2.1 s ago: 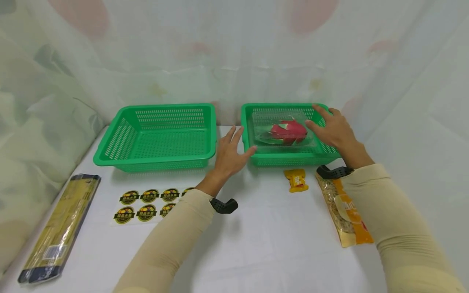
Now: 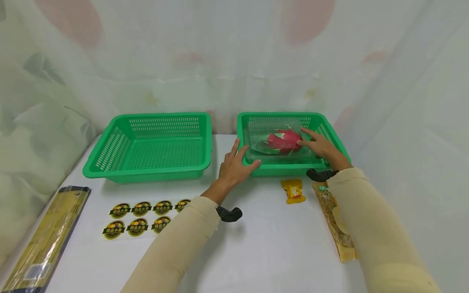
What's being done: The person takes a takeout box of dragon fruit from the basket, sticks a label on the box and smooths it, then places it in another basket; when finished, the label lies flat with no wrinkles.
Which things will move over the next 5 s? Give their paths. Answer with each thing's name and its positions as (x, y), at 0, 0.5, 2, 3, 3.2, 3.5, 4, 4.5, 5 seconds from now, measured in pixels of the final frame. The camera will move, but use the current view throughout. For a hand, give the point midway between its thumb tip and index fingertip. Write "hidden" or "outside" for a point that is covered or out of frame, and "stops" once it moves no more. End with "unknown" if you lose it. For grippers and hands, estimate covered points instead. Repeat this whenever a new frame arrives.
clear plastic box of dragon fruit: (278, 139) (278, 139) (276, 136) (284, 135) (286, 135) (288, 131) (289, 129) (288, 128) (281, 131)
left hand: (249, 153) (249, 153) (249, 155) (249, 153) (249, 153) (249, 153) (247, 149) (236, 121) (238, 125)
right hand: (295, 135) (293, 135) (296, 128) (308, 128) (311, 127) (316, 125) (319, 122) (320, 119) (314, 122)

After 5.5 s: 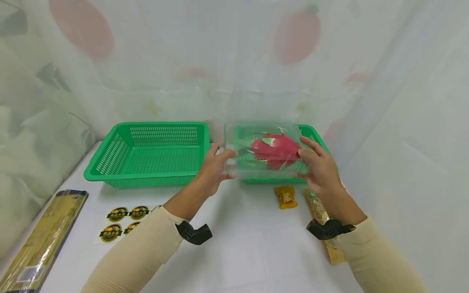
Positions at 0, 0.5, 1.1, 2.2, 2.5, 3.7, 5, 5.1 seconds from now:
clear plastic box of dragon fruit: (265, 151) (255, 165) (251, 181) (243, 208) stops
left hand: (226, 147) (215, 168) (211, 185) (206, 211) (206, 213) (208, 212) (175, 204) (169, 204)
right hand: (296, 142) (288, 161) (287, 178) (277, 209) (275, 211) stops

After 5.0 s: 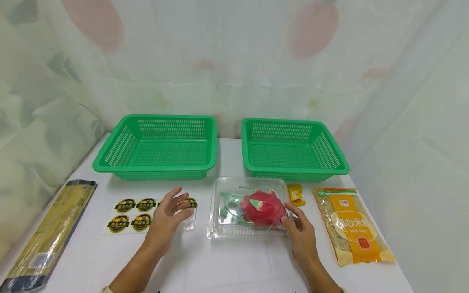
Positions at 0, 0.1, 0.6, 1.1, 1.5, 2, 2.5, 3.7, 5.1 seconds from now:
left hand: (181, 199) (176, 198) (161, 196) (138, 193) (121, 194) (109, 197) (106, 202) (108, 202) (114, 204)

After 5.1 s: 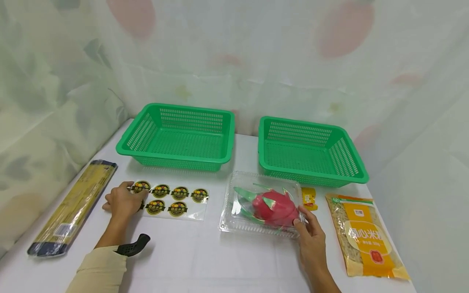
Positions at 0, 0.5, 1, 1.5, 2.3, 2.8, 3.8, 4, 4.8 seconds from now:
right hand: (293, 213) (293, 213) (294, 213) (294, 213) (293, 213) (296, 211) (284, 183) (270, 174) (209, 152)

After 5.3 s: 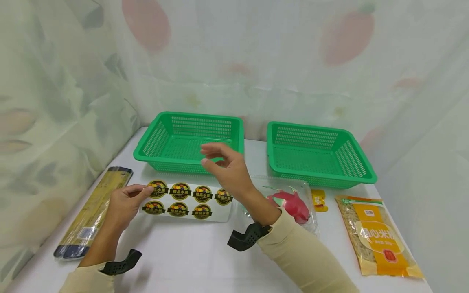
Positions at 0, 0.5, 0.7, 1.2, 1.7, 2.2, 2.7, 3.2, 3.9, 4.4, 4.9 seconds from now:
round black and gold label: (158, 189) (158, 190) (158, 190) (158, 190) (159, 191) (160, 191) (159, 194) (158, 195) (160, 193) (168, 191) (179, 190)
right hand: (196, 155) (173, 160) (168, 164) (159, 172) (154, 180) (156, 184) (155, 186) (154, 187) (159, 184) (166, 179) (177, 176)

